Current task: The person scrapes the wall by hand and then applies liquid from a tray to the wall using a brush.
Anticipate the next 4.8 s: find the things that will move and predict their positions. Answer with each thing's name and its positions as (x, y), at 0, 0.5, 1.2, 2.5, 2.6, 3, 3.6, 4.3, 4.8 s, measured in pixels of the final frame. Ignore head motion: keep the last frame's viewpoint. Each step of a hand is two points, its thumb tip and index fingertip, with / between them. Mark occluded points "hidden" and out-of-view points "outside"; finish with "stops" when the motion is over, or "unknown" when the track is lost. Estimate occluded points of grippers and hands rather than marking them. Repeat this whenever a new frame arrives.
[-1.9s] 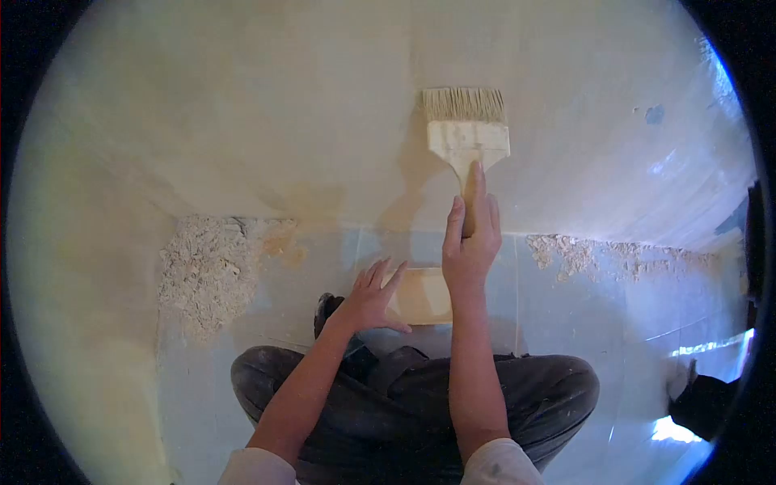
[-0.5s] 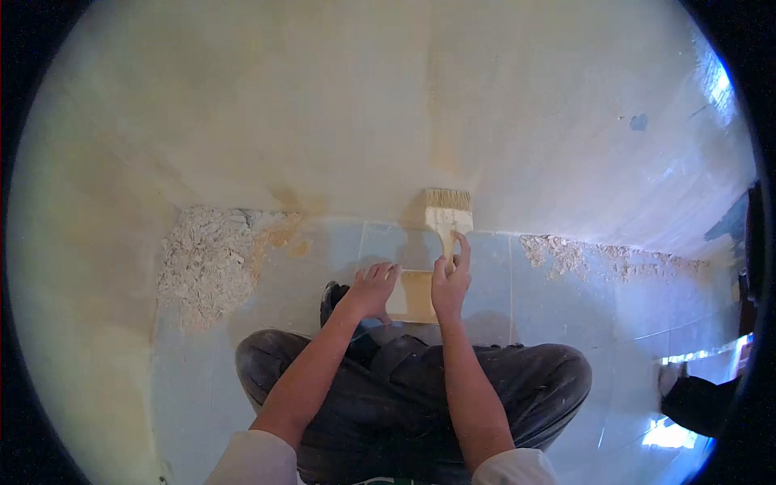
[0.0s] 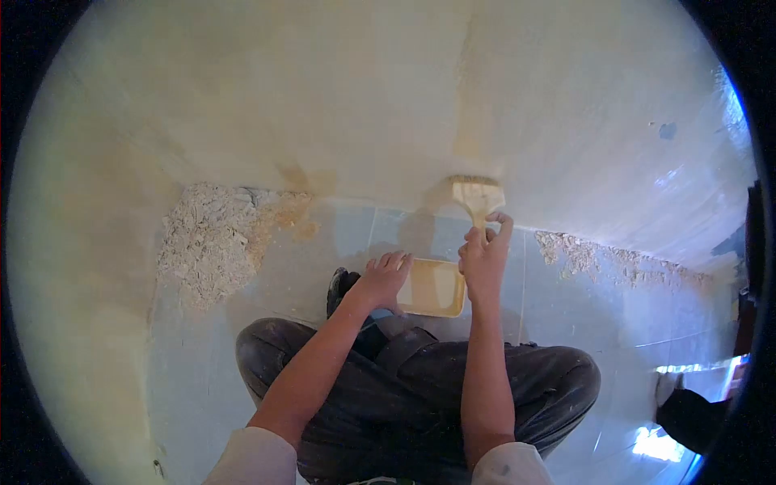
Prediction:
wide wooden paintbrush with red handle tip: (478, 201) (478, 211) (475, 201) (472, 211) (474, 205) (461, 180) (472, 232) (510, 172) (493, 181)
right hand: (473, 233)/(486, 220) (487, 238)/(475, 228) (462, 233)/(461, 222) (450, 234)/(457, 224) (451, 232)/(459, 220) (464, 220)/(454, 218) (464, 235)/(459, 233) (498, 222)/(494, 212) (486, 217)/(480, 218)

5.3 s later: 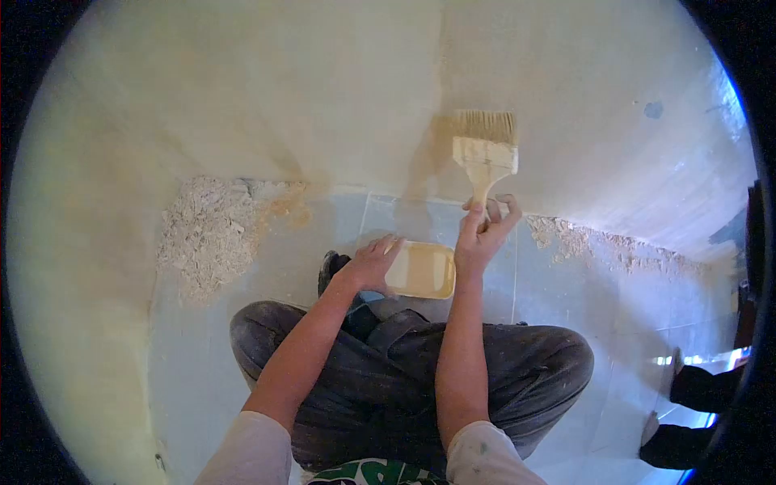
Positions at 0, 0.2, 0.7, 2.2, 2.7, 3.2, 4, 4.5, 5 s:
wide wooden paintbrush with red handle tip: (485, 159) (488, 161) (486, 127) (431, 214) outside hidden hidden (388, 152) (397, 212)
left hand: (388, 298)/(400, 237) (388, 299)/(400, 237) (396, 294)/(402, 238) (435, 221)/(447, 203) outside unknown
right hand: (479, 205)/(494, 194) (481, 203)/(497, 192) (480, 192)/(495, 162) (437, 248)/(451, 233) (490, 236)/(506, 211) (468, 241)/(481, 206) (469, 240)/(478, 204) (449, 243)/(449, 226) (409, 211)/(407, 229)

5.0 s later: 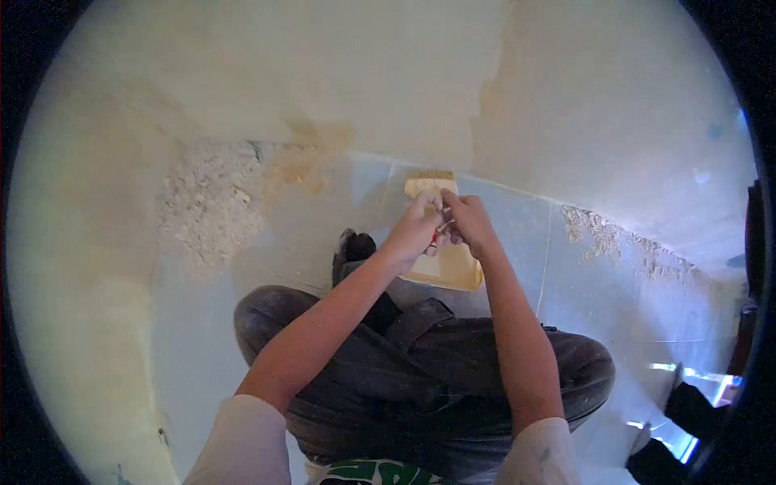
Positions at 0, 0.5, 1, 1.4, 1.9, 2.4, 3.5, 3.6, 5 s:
wide wooden paintbrush with red handle tip: (432, 192) (442, 190) (451, 179) (449, 173) (446, 176) (453, 182) (450, 176) (453, 172) (440, 179)
left hand: (443, 212)/(441, 209) (442, 199)/(442, 191) (439, 191)/(450, 192) (427, 173)/(446, 182) (438, 187)/(450, 192) (450, 208)/(457, 211) (445, 202)/(456, 206) (445, 203)/(456, 205) (430, 211)/(440, 209)
right hand: (445, 191)/(440, 211) (451, 187)/(441, 203) (457, 173)/(446, 185) (456, 168)/(441, 177) (448, 179)/(439, 186) (454, 189)/(445, 196) (454, 182)/(441, 190) (454, 181)/(442, 187) (441, 191)/(432, 190)

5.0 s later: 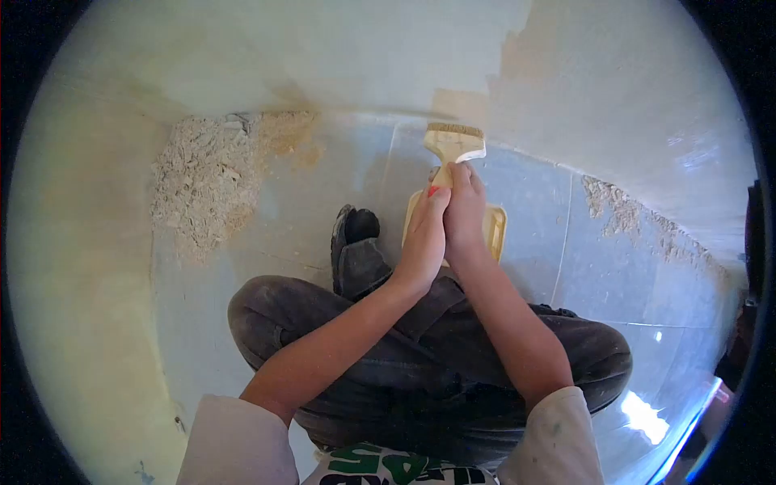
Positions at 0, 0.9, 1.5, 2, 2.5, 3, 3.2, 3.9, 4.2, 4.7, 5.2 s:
wide wooden paintbrush with red handle tip: (453, 148) (455, 151) (471, 128) (453, 152) (469, 122) (440, 154) (447, 144) (478, 88) (469, 100) (459, 132) (478, 93)
left hand: (442, 188)/(453, 184) (448, 198)/(454, 189) (461, 182)/(469, 177) (445, 182)/(453, 185) (459, 190)/(467, 176) (439, 184)/(447, 181) (448, 173)/(458, 172) (447, 199)/(452, 160) (449, 183)/(458, 164) (439, 193)/(448, 181) (447, 194)/(442, 161)
right hand: (454, 163)/(443, 161) (460, 180)/(459, 168) (465, 155)/(468, 146) (454, 164)/(448, 163) (463, 155)/(454, 148) (444, 164)/(431, 171) (453, 154)/(436, 164) (463, 148)/(479, 117) (460, 150)/(470, 129) (451, 165)/(447, 150) (470, 147)/(464, 130)

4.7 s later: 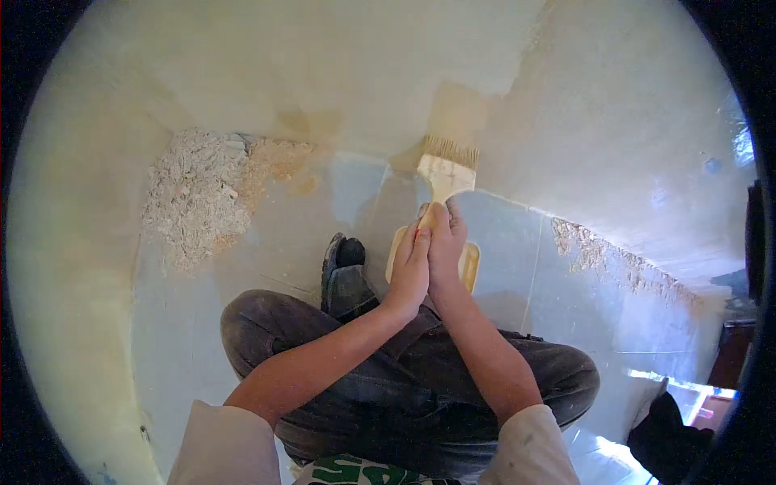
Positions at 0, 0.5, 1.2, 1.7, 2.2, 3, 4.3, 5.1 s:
wide wooden paintbrush with red handle tip: (445, 177) (465, 146) (464, 149) (471, 121) (476, 112) (472, 134) (421, 192) (453, 135)
left hand: (425, 228)/(432, 218) (433, 227)/(430, 200) (440, 228)/(434, 207) (453, 209)/(455, 186) (453, 206)/(451, 181) (445, 213)/(459, 208) (427, 228)/(437, 236) (428, 208)/(447, 226)
right hand: (436, 205)/(433, 191) (455, 190)/(451, 176) (453, 188)/(444, 188) (465, 166)/(453, 175) (464, 166)/(455, 182) (462, 181)/(452, 179) (425, 205)/(431, 229) (435, 179)/(451, 205)

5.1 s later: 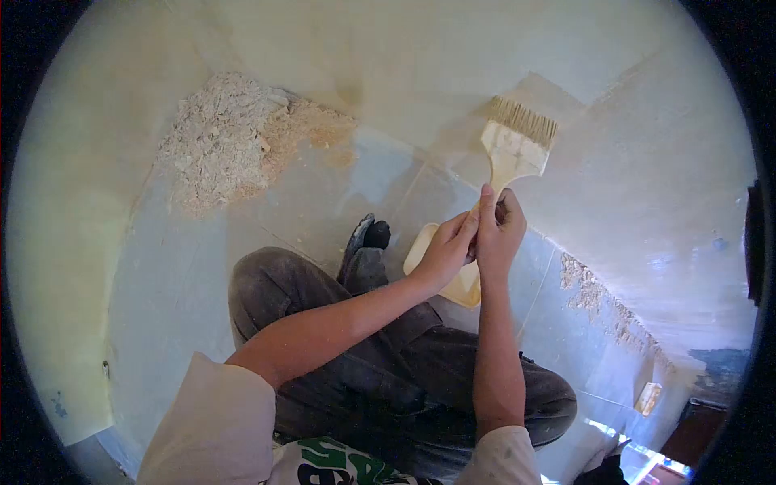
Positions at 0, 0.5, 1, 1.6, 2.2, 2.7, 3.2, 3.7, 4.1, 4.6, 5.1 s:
wide wooden paintbrush with red handle tip: (514, 153) (488, 182) (462, 201) (463, 192) (465, 191) (465, 189) (470, 185) (483, 170) (503, 154) (521, 138) (531, 126)
left hand: (474, 212)/(485, 234) (466, 219)/(467, 247) (468, 218)/(464, 243) (464, 206)/(462, 229) (460, 203)/(465, 226) (459, 203)/(465, 227) (462, 205)/(467, 226) (467, 207)/(474, 227) (477, 213)/(485, 232) (480, 214)/(495, 228) (484, 219)/(499, 224)
right hand: (487, 188)/(493, 215) (468, 204)/(468, 229) (467, 204)/(461, 228) (469, 201)/(462, 222) (468, 201)/(466, 222) (469, 197)/(466, 222) (470, 197)/(462, 217) (481, 193)/(465, 208) (494, 194)/(478, 179) (503, 189)/(492, 169) (510, 185)/(500, 164)

